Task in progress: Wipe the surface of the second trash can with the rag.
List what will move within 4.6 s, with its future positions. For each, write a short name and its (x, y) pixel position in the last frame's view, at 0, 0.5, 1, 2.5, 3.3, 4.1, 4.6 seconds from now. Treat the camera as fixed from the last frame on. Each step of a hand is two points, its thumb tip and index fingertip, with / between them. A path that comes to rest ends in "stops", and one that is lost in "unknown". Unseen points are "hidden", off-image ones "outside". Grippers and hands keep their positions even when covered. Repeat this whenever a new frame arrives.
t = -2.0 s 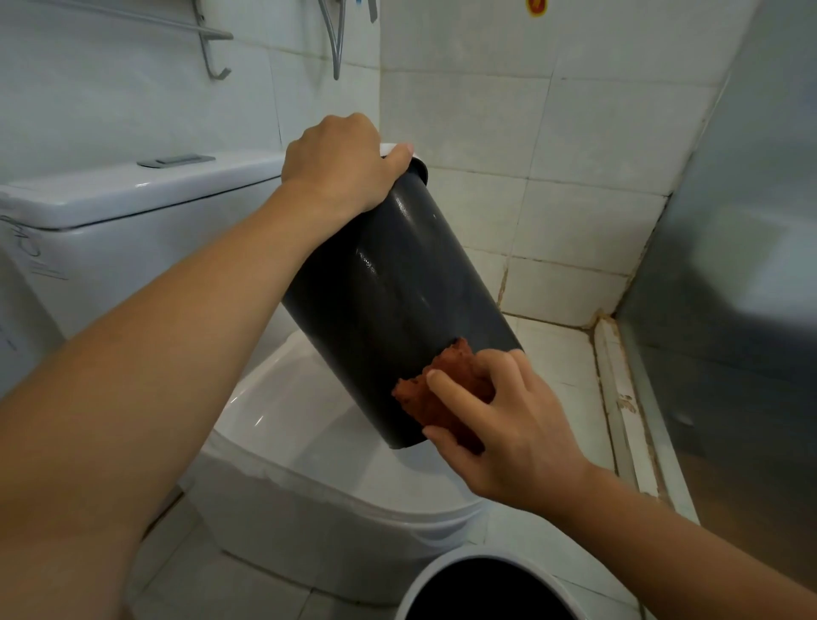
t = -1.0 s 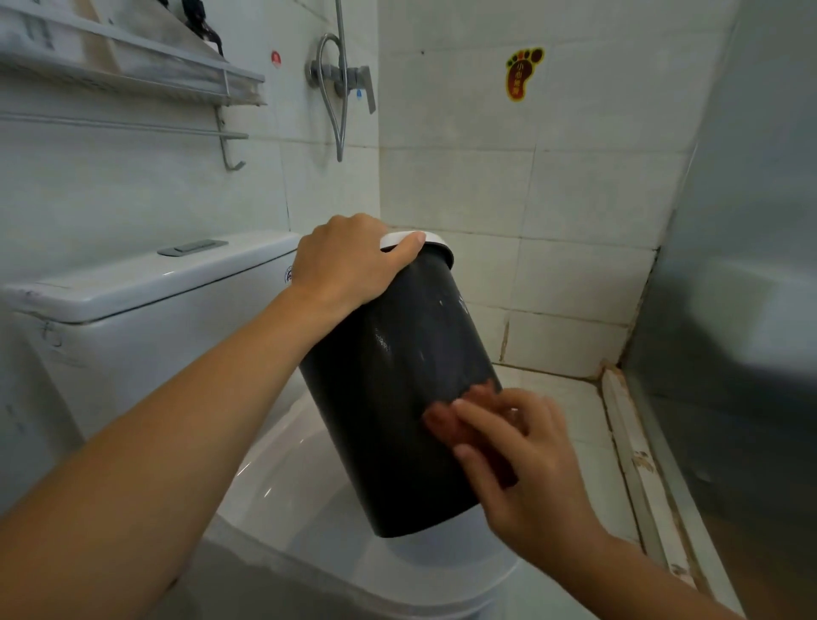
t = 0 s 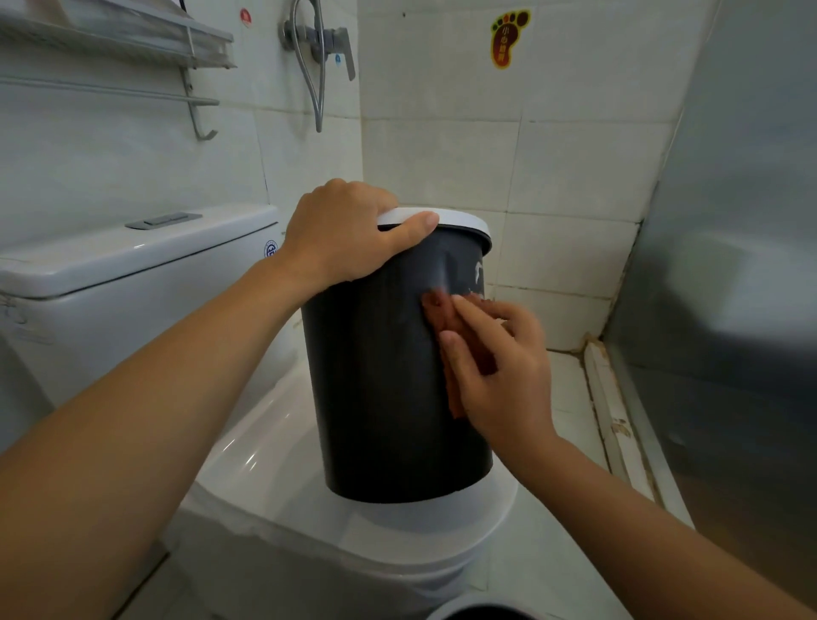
black trash can with white rim and deer print: (398, 352) (404, 373) (406, 383) (395, 367) (384, 359) (373, 354) (374, 359)
reddish-brown rag: (456, 339) (484, 294) (474, 293) (462, 298) (464, 306) (431, 310) (432, 260)
left hand: (431, 212)/(368, 238) (428, 214)/(365, 242) (421, 218)/(353, 242) (466, 212)/(425, 230) (433, 204)/(382, 236) (402, 194)/(361, 231) (391, 191)/(368, 232)
right hand: (449, 332)/(459, 295) (480, 283)/(488, 249) (469, 283)/(477, 248) (457, 307)/(471, 262) (466, 309)/(476, 271) (432, 313)/(440, 279) (431, 249)/(432, 228)

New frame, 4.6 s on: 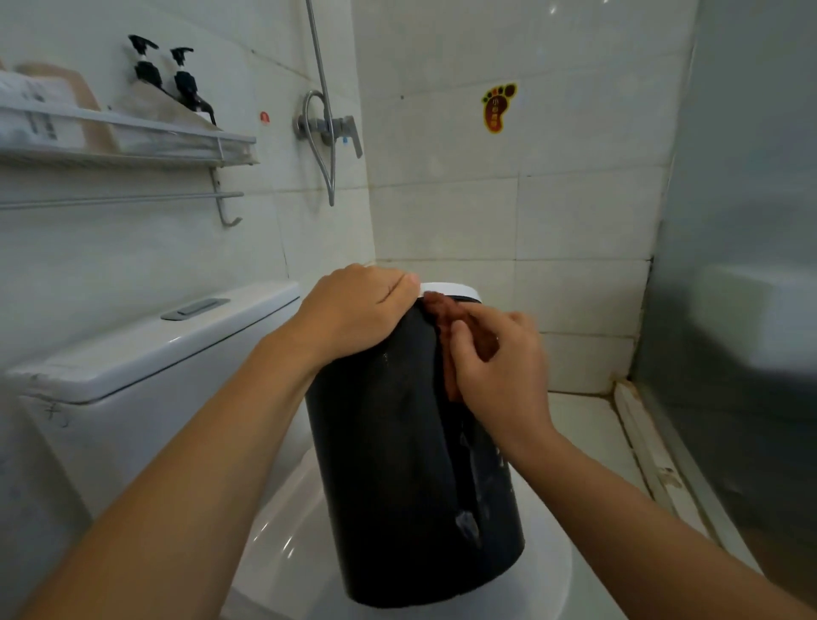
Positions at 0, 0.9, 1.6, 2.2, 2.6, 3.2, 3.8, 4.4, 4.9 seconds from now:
black trash can with white rim and deer print: (408, 441) (411, 445) (397, 431) (395, 425) stops
reddish-brown rag: (457, 335) (423, 377) (457, 435) (482, 438) (480, 469) (441, 472) (473, 480) (510, 422) (483, 434)
left hand: (413, 273)/(392, 313) (412, 273)/(386, 310) (396, 268)/(376, 309) (396, 268)/(375, 310) (396, 268)/(373, 308) (393, 266)/(371, 306) (390, 266)/(368, 305) stops
right hand: (455, 324)/(455, 303) (418, 404)/(415, 368) (448, 473)/(447, 422) (479, 464)/(477, 421) (477, 496)/(471, 452) (447, 501)/(430, 459) (472, 488)/(456, 459) (493, 410)/(503, 379) (480, 454)/(473, 398)

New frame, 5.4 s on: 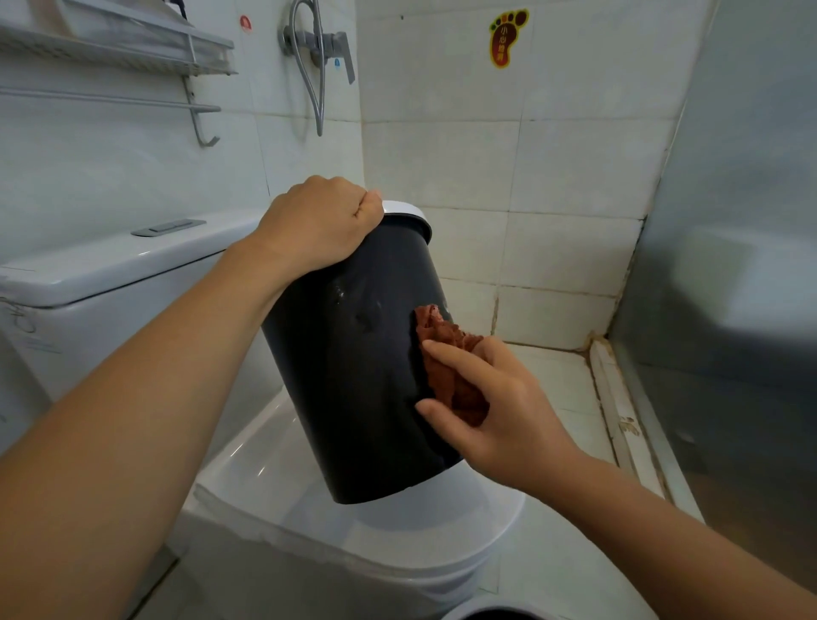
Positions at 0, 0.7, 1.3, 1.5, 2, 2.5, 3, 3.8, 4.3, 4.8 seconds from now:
black trash can with white rim and deer print: (368, 348) (366, 347) (363, 349) (366, 349) (384, 358) (381, 352) (384, 344) (389, 357) (387, 368) (387, 370)
reddish-brown rag: (447, 362) (407, 406) (433, 378) (437, 380) (496, 357) (495, 355) (461, 366) (510, 349) (416, 361) (444, 313)
left hand: (374, 187)/(346, 229) (369, 185)/(341, 228) (362, 187)/(337, 232) (367, 188)/(342, 232) (353, 193)/(331, 237) (359, 197)/(372, 205) (385, 197)/(372, 205) (401, 191)/(371, 224) (403, 185)/(367, 234) (399, 183)/(364, 235)
right hand: (428, 403)/(427, 342) (409, 444)/(397, 399) (431, 393)/(421, 350) (423, 415)/(422, 363) (482, 370)/(490, 321) (476, 373)/(488, 307) (446, 384)/(452, 326) (488, 359)/(511, 302) (415, 397)/(406, 343) (433, 334)/(433, 291)

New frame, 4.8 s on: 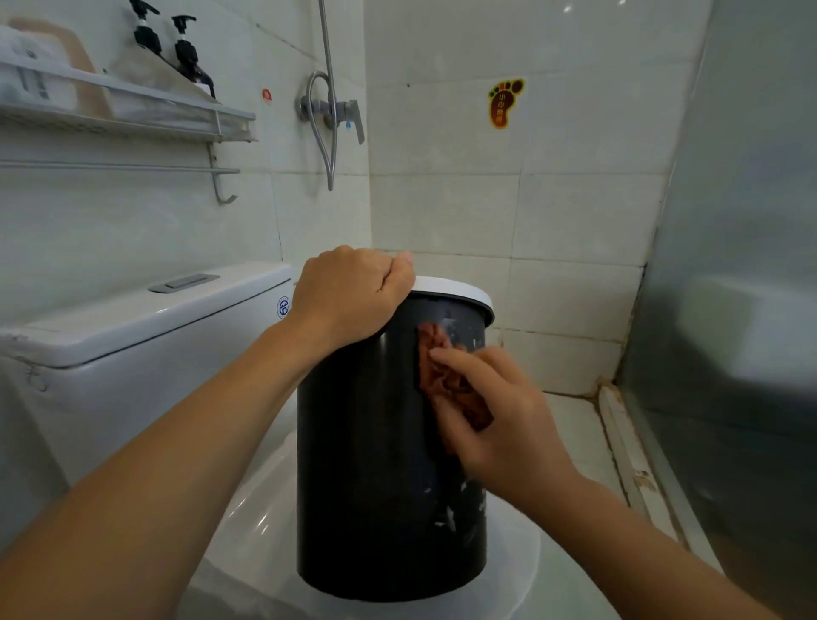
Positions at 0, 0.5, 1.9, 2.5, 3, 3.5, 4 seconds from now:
black trash can with white rim and deer print: (392, 435) (391, 435) (387, 419) (376, 410) (373, 411) (366, 418) (359, 411)
reddish-brown rag: (449, 377) (469, 336) (459, 374) (464, 474) (476, 447) (460, 470) (436, 484)
left hand: (405, 251)/(372, 299) (401, 253)/(366, 301) (387, 247)/(364, 294) (372, 242)/(352, 286) (365, 242)/(345, 289) (356, 247)/(337, 297) (346, 245)/(328, 293)
right hand: (439, 398)/(438, 354) (463, 350)/(454, 311) (445, 366)/(448, 330) (451, 499)/(443, 450) (469, 455)/(460, 415) (447, 491)/(436, 445) (430, 509)/(413, 463)

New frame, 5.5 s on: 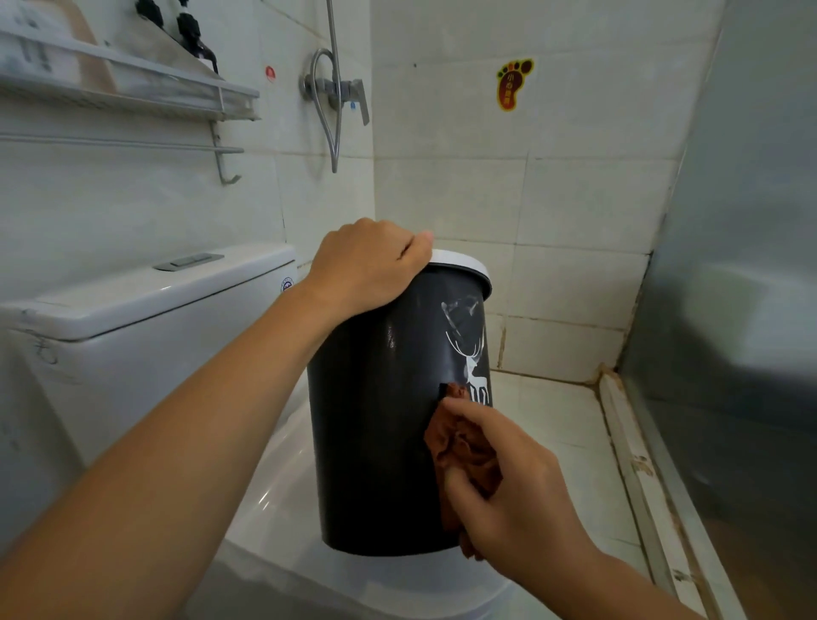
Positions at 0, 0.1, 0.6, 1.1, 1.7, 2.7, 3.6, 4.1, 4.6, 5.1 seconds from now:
black trash can with white rim and deer print: (398, 399) (396, 400) (387, 408) (387, 409) (394, 409) (387, 392) (389, 397) (390, 398) (391, 397) (382, 394)
reddish-brown rag: (461, 454) (470, 423) (413, 374) (473, 325) (467, 332) (450, 534) (464, 417) (463, 418) (537, 400) (458, 400)
left hand: (426, 227)/(387, 272) (417, 225)/(384, 270) (403, 230)/(376, 271) (390, 233)/(362, 275) (392, 236)/(368, 278) (384, 230)/(359, 269) (385, 232)/(360, 271) (388, 232)/(365, 272) (383, 230)/(360, 271) (376, 230)/(356, 272)
right hand: (445, 460)/(442, 398) (446, 434)/(459, 370) (408, 424)/(402, 362) (466, 313)/(453, 279) (469, 339)/(456, 293) (458, 526)/(418, 510) (452, 426)/(474, 393) (450, 421)/(486, 398) (527, 392)/(546, 373) (456, 426)/(458, 394)

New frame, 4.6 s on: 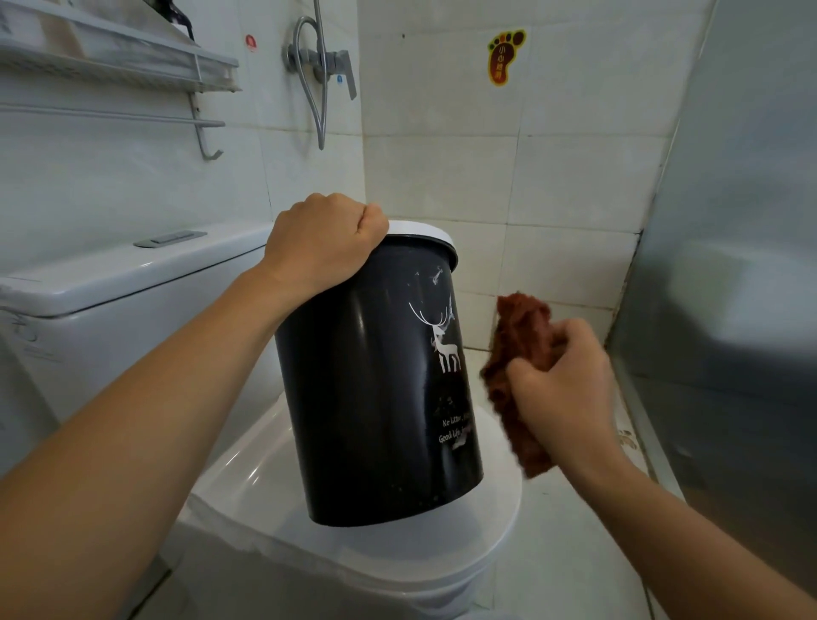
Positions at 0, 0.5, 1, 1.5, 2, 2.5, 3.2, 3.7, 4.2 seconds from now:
black trash can with white rim and deer print: (378, 371) (368, 368) (372, 358) (371, 361) (372, 363) (369, 362) (376, 361) (388, 377) (398, 386)
reddish-brown rag: (521, 371) (443, 371) (399, 469) (519, 414) (474, 429) (425, 434) (437, 415) (399, 395) (469, 341)
left hand: (367, 202)/(345, 245) (360, 202)/(340, 245) (362, 202)/(340, 241) (352, 198)/(334, 244) (355, 201)/(339, 244) (357, 200)/(340, 242) (357, 200)/(339, 245) (377, 203)/(358, 247) (389, 202)/(370, 249)
right hand: (512, 364)/(530, 344) (441, 397)/(443, 365) (425, 506)/(392, 484) (525, 374)/(511, 359) (479, 409)/(468, 386) (423, 473)/(426, 417) (431, 438)/(438, 393) (410, 433)/(402, 388) (460, 352)/(462, 313)

